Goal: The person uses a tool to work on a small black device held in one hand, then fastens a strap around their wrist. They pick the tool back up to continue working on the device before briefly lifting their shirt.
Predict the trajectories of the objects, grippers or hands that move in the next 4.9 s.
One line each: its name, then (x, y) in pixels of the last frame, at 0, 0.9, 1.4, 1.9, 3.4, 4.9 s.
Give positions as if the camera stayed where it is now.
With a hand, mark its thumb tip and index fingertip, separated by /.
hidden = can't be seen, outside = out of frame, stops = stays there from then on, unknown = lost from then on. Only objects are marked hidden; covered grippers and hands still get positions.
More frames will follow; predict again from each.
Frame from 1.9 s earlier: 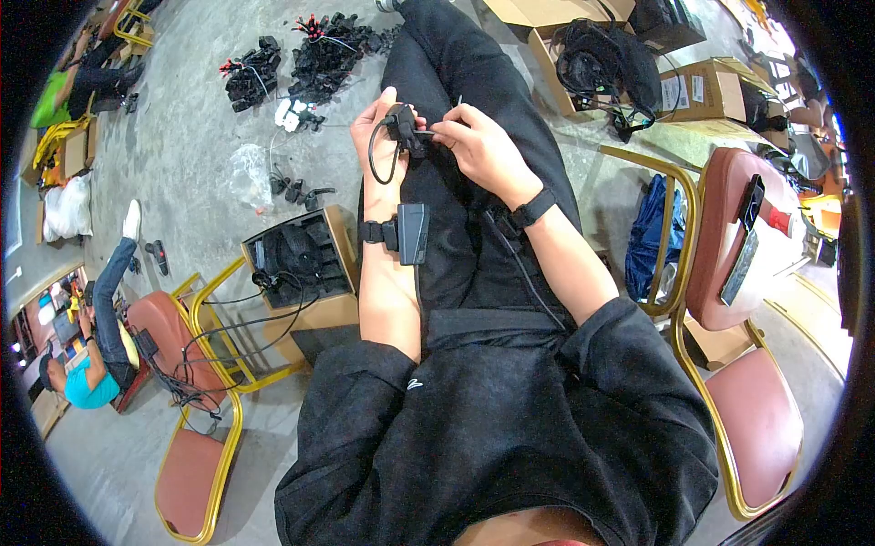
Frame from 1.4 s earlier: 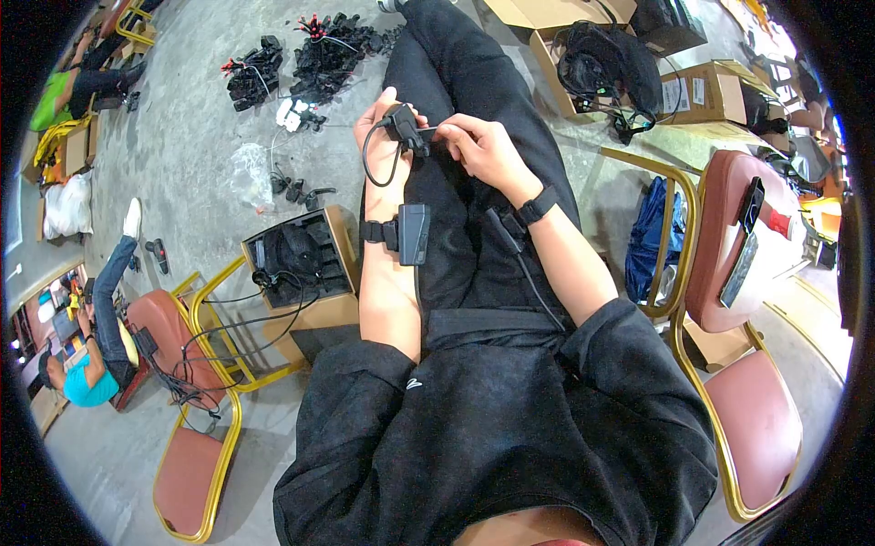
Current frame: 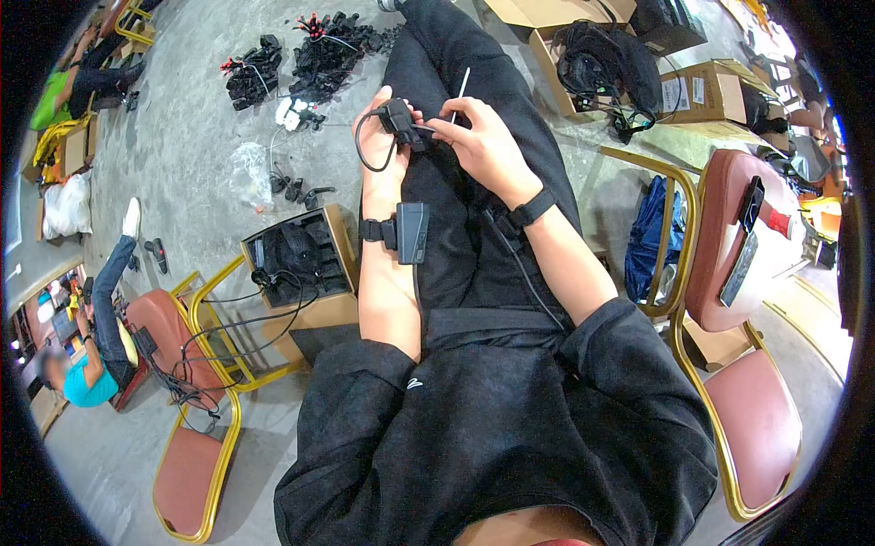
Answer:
small black device with looped cable: (399, 120) (405, 122) (380, 164) (371, 335) (379, 232) (444, 143)
metal hex key: (453, 115) (430, 127) (496, 171) (560, 317) (582, 178) (484, 159)
left hand: (385, 94)/(393, 92) (388, 90)/(406, 103) (394, 130)/(401, 156) (387, 355)/(384, 324) (406, 213)/(399, 207) (424, 112)/(457, 113)
right hand: (445, 138)/(435, 125) (440, 135)/(436, 126) (478, 189)/(482, 186) (560, 341)/(567, 319) (576, 181)/(573, 181) (494, 171)/(488, 154)

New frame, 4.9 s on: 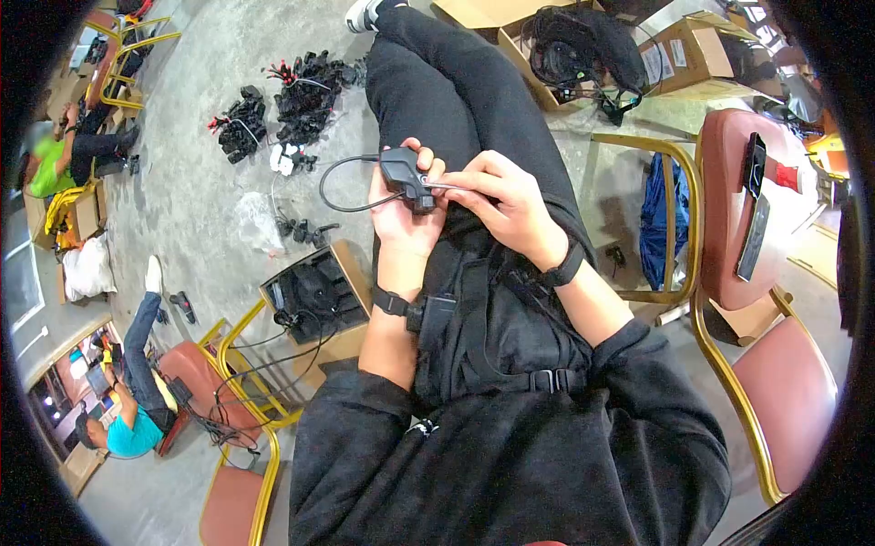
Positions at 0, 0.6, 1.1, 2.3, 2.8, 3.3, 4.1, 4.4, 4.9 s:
small black device with looped cable: (405, 177) (403, 193) (400, 198) (398, 203) (402, 204) (402, 206) (402, 209) (395, 208) (402, 210)
metal hex key: (443, 187) (440, 198) (438, 202) (432, 214) (466, 185) (469, 182) (472, 178) (435, 215) (437, 216)
left hand: (381, 151)/(411, 145) (374, 158)/(410, 167) (359, 165)/(406, 169) (370, 160)/(400, 187) (375, 163)/(405, 183) (376, 165)/(405, 188) (379, 166)/(407, 195) (373, 168)/(402, 194) (381, 167)/(408, 193)
right hand: (455, 197)/(447, 181) (458, 209)/(447, 195) (448, 213)/(443, 205) (444, 230)/(444, 218) (455, 222)/(444, 206) (458, 224)/(446, 207) stops

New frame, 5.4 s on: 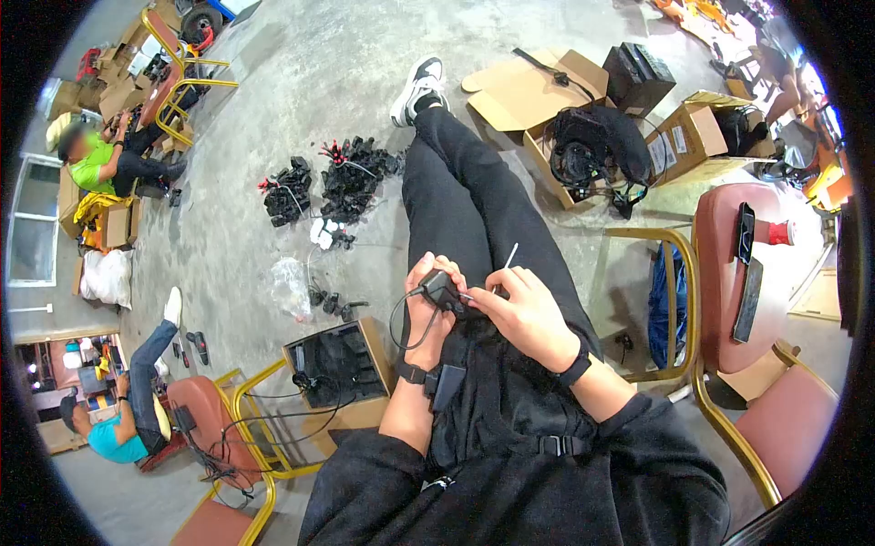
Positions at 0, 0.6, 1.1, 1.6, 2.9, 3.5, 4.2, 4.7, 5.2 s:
small black device with looped cable: (440, 289) (441, 293) (440, 294) (428, 296) (413, 308) (403, 249) (414, 210) (490, 316) (492, 299)
metal hex key: (506, 266) (466, 301) (466, 301) (457, 309) (453, 318) (435, 252) (447, 222) hidden hidden
left hand: (424, 255)/(444, 277) (427, 258)/(448, 277) (425, 259)/(448, 280) (409, 254)/(434, 278) (385, 274)/(417, 291) (375, 222)/(403, 232) (403, 183)/(427, 186) (528, 281)/(551, 243) (531, 248)/(534, 265)
right hand: (482, 307)/(479, 294) (476, 308)/(479, 301) (478, 305)/(480, 308) (465, 320)/(472, 313) (454, 328)/(455, 314) (443, 260)/(438, 247) (449, 217)/(452, 216) (497, 77)/(480, 98) (516, 74)/(499, 90)

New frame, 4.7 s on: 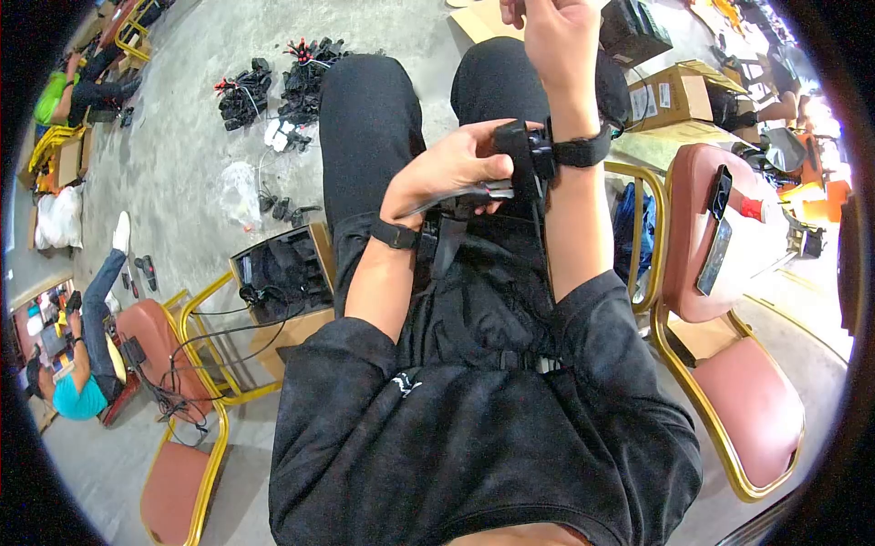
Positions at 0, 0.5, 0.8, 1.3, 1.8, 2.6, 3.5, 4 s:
small black device with looped cable: (472, 199) (472, 185) (463, 201) (383, 100) (369, 108) (386, 108) stops
metal hex key: hidden hidden hidden (449, 66) (402, 120) (410, 118) (414, 112) (422, 117)
left hand: (523, 159)/(542, 135) (523, 134)/(520, 155) (513, 162)/(507, 173) (353, 73)/(401, 72) (344, 74)/(379, 80) (367, 65)/(397, 88) (367, 64)/(392, 90) (363, 68)/(389, 84)
right hand: outside outside (444, 11)/(443, 18) (462, 68)/(449, 82) (413, 126)/(412, 121) (417, 129)/(420, 123) (428, 127)/(422, 125) (430, 126)/(426, 112)

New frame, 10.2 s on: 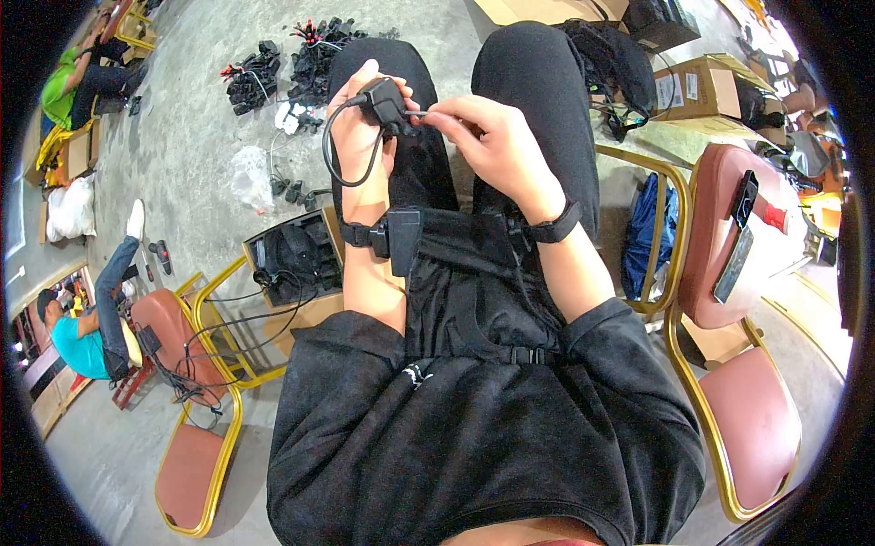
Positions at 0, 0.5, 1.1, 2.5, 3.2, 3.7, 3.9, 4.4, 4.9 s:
metal hex key: (420, 113) (425, 121) (419, 119) (419, 122) (419, 121) (430, 131) (434, 131) (428, 130) (426, 124)
right hand: (432, 125)/(434, 120) (434, 124)/(435, 120) (422, 124)/(432, 130) (425, 136)/(429, 140) (422, 133)/(430, 133) (422, 142)/(421, 128) (422, 143)/(424, 126) (424, 140)/(428, 129) (431, 135)/(440, 134)

